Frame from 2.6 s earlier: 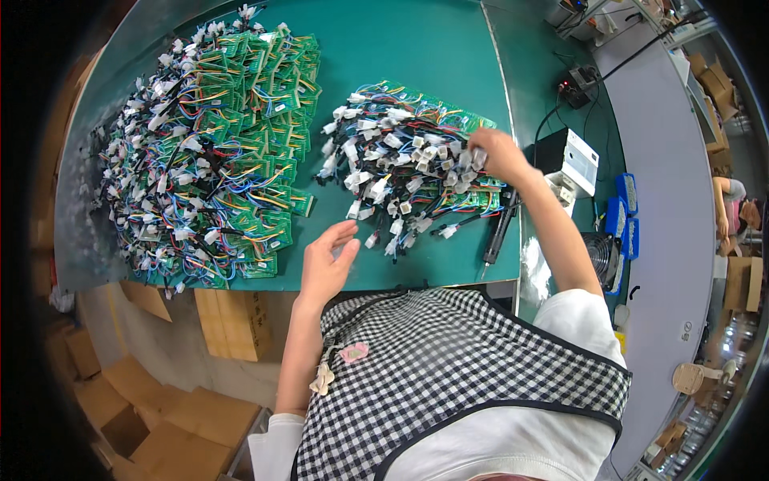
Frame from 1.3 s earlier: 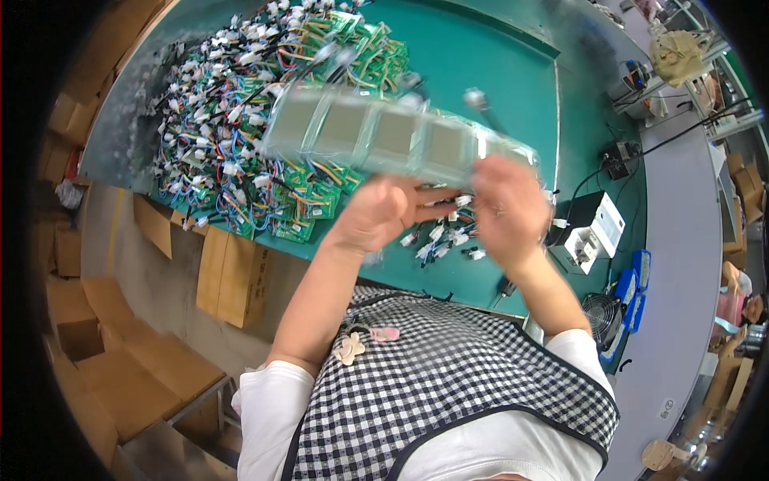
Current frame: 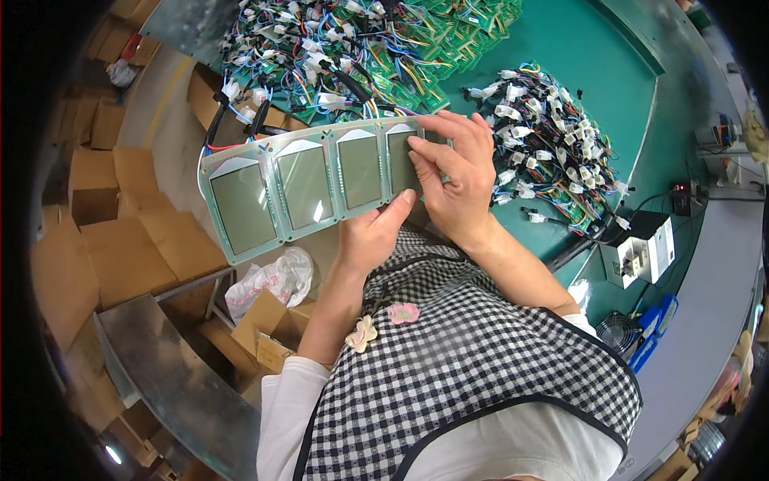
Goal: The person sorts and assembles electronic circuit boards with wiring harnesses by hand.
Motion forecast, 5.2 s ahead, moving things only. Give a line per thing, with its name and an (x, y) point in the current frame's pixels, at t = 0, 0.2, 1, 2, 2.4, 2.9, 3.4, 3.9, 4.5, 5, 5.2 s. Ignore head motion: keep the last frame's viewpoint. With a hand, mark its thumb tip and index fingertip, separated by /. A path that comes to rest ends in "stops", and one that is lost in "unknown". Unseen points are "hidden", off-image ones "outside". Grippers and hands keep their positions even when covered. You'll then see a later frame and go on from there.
green circuit board strip with six LCDs and wires: (342, 174) (343, 169) (322, 179) (311, 164) (307, 174) (306, 176) (301, 177) (298, 186) (332, 182) (332, 180) (305, 180)
left hand: (406, 198)/(404, 173) (401, 180)/(398, 161) (343, 189)/(346, 164) (318, 175)/(325, 155) (314, 185)/(321, 163) (313, 188)/(318, 166) (308, 191)/(315, 169) (325, 190)/(324, 173) (379, 197)/(369, 171) (377, 196)/(371, 173) (332, 182)/(339, 170)
right hand: (418, 153)/(417, 143) (418, 175)/(421, 170) (394, 165)/(382, 140) (411, 154)/(405, 132) (400, 157)/(392, 135) (412, 159)/(412, 136) (406, 157)/(407, 148) (417, 158)/(428, 141) (351, 174)/(343, 141) (360, 180)/(360, 170) (423, 162)/(428, 158)

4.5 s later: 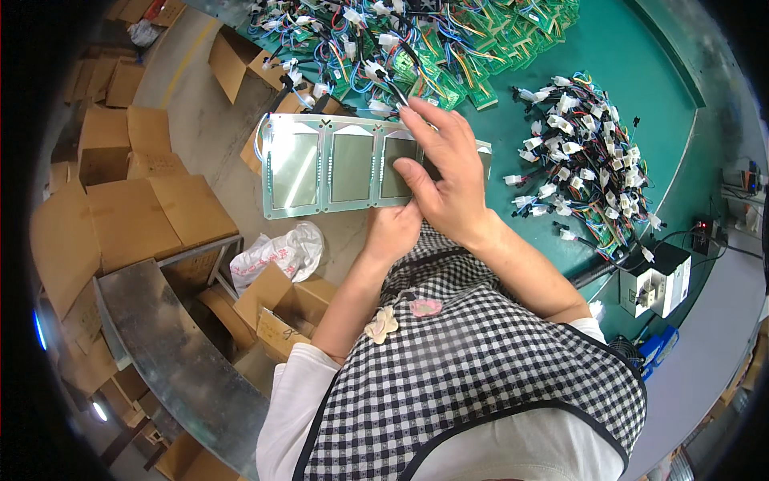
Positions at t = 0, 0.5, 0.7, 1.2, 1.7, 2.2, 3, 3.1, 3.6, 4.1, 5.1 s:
green circuit board strip with six LCDs and wires: (377, 165) (378, 162) (345, 158) (380, 169) (355, 171) (364, 169) (304, 166) (281, 159) (458, 125) (465, 165) (465, 117)
clear protective film pieces: (464, 169) (464, 168) (465, 168) hidden hidden hidden (464, 153) (472, 160) hidden hidden hidden
left hand: (422, 187)/(414, 158) (421, 186)/(417, 161) (376, 165)/(382, 152) (430, 194)/(413, 171) (390, 176)/(370, 151) (398, 183)/(378, 153) (335, 162)/(326, 153) (323, 153)/(305, 138) (446, 139)/(438, 61) (460, 162)/(491, 165) (455, 138)/(459, 110)
right hand: (403, 160)/(403, 123) (412, 168)/(414, 158) (469, 158)/(474, 154) (373, 168)/(354, 114) (416, 195)/(420, 193) (415, 154)/(425, 94) (481, 148)/(485, 146) (479, 172)/(490, 163) (519, 203)/(524, 177) (596, 158)/(553, 153) (574, 138)/(622, 84)

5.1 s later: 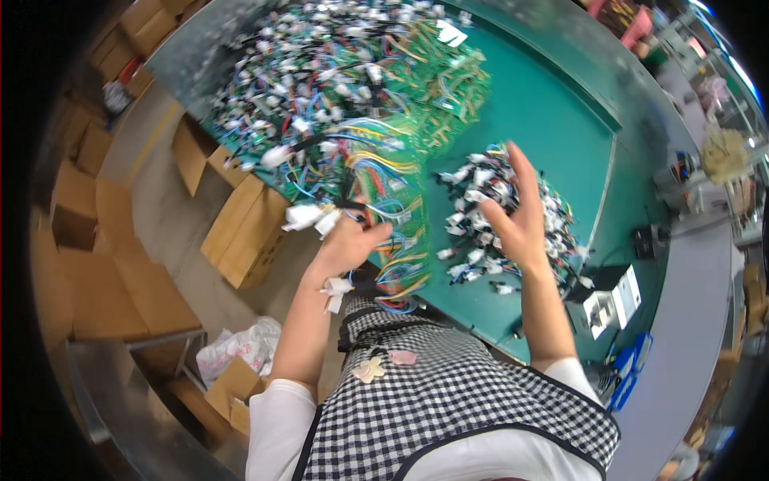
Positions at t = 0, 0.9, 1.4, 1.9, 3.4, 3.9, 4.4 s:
green circuit board strip with six LCDs and wires: (394, 207) (426, 210) (404, 228) (373, 232) (362, 244) (298, 236) (340, 208)
left hand: (387, 225)/(389, 202) (319, 253)/(341, 222) (351, 265)/(351, 242) (325, 265)/(329, 241) (343, 259)/(335, 242) (288, 257)/(278, 239) (313, 218)/(311, 200)
right hand: (478, 206)/(514, 149) (507, 183)/(497, 167) (461, 184)/(469, 170) (477, 157)/(475, 142) (393, 218)/(391, 186) (396, 139)/(392, 117) (373, 161)/(378, 131)

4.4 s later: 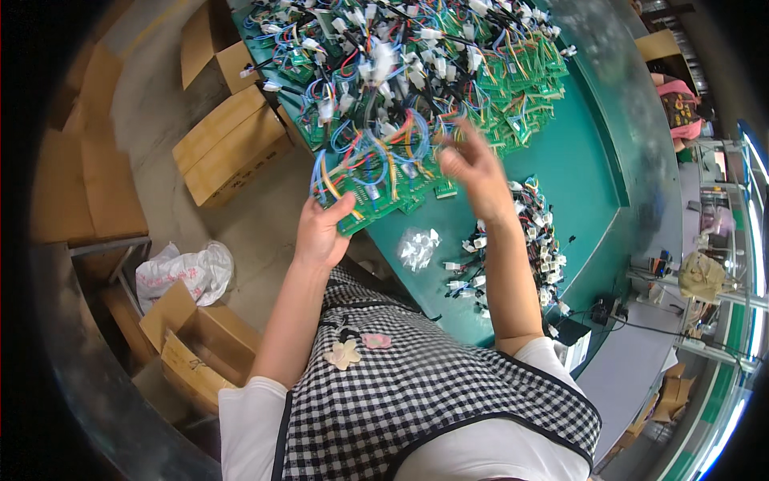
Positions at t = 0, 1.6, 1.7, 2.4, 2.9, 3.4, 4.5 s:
green circuit board strip with six LCDs and wires: hidden (557, 227) (557, 227) (593, 209) (511, 268) (403, 229) (338, 218)
left hand: (350, 193)/(348, 166) (418, 136)/(402, 93) (418, 136)/(403, 92) (470, 209)/(470, 198) (515, 274)/(542, 244) (463, 295)/(480, 252) (396, 271)/(397, 222)
right hand: (440, 157)/(454, 124) (590, 248)/(595, 244) (593, 258)/(595, 256) (617, 245)/(623, 234) (553, 373)/(557, 367) (484, 265)/(514, 235) (446, 249)/(468, 217)

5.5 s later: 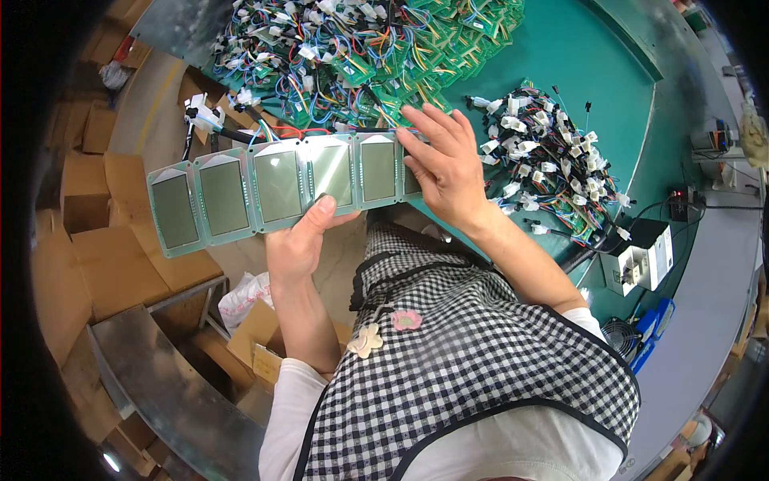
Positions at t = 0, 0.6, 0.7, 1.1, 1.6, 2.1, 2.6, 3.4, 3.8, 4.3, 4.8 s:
green circuit board strip with six LCDs and wires: (305, 178) (295, 179) (294, 180) (291, 183) (288, 185) (288, 185) (288, 186) (293, 183) (339, 191) (323, 188) (333, 194)
left hand: (324, 198)/(314, 160) (312, 196)/(305, 163) (309, 195)/(302, 162) (305, 198)/(299, 166) (300, 201)/(297, 170) (299, 202)/(296, 169) (301, 204)/(296, 169) (312, 197)/(300, 169) (387, 202)/(367, 165) (370, 197)/(365, 177) (369, 204)/(366, 187)
right hand: (410, 161)/(400, 130) (399, 159)/(392, 134) (399, 160)/(396, 147) (390, 162)/(383, 141) (390, 161)/(381, 143) (391, 162)/(381, 142) (388, 158)/(383, 134) (438, 163)/(444, 151) (351, 186)/(331, 155) (376, 198)/(377, 196) (411, 161)/(418, 120)

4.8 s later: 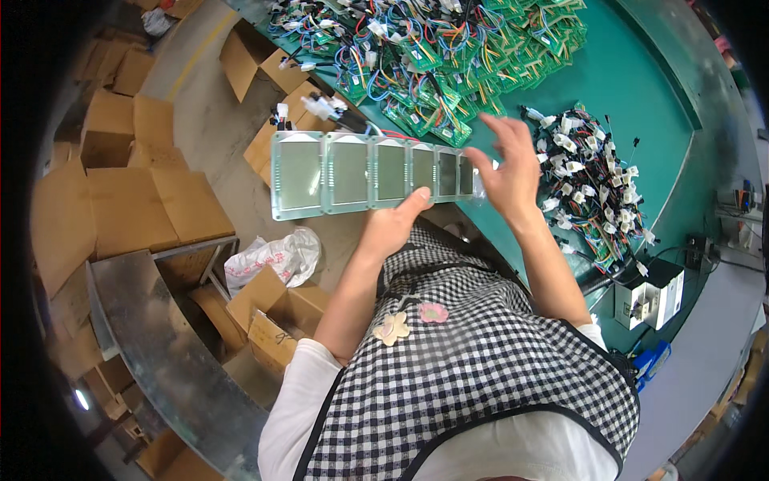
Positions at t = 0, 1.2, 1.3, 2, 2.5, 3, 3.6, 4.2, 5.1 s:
green circuit board strip with six LCDs and wires: (379, 172) (398, 172) (400, 173) (406, 174) (318, 152) (396, 175) (411, 178) (406, 177) (446, 150)
left hand: (422, 189)/(420, 171) (444, 204)/(424, 162) (447, 204)/(429, 167) (456, 202)/(442, 163) (368, 153)/(357, 136) (445, 189)/(426, 156) (457, 195)/(446, 179) (453, 192)/(437, 167) (402, 162)/(408, 113)
right hand: (469, 155)/(485, 118) (392, 167)/(394, 136) (390, 166)/(387, 137) (402, 162)/(402, 143) (481, 167)/(492, 162) (361, 168)/(338, 112) (365, 164)/(356, 126) (350, 209)/(380, 181) (556, 152)/(503, 122)

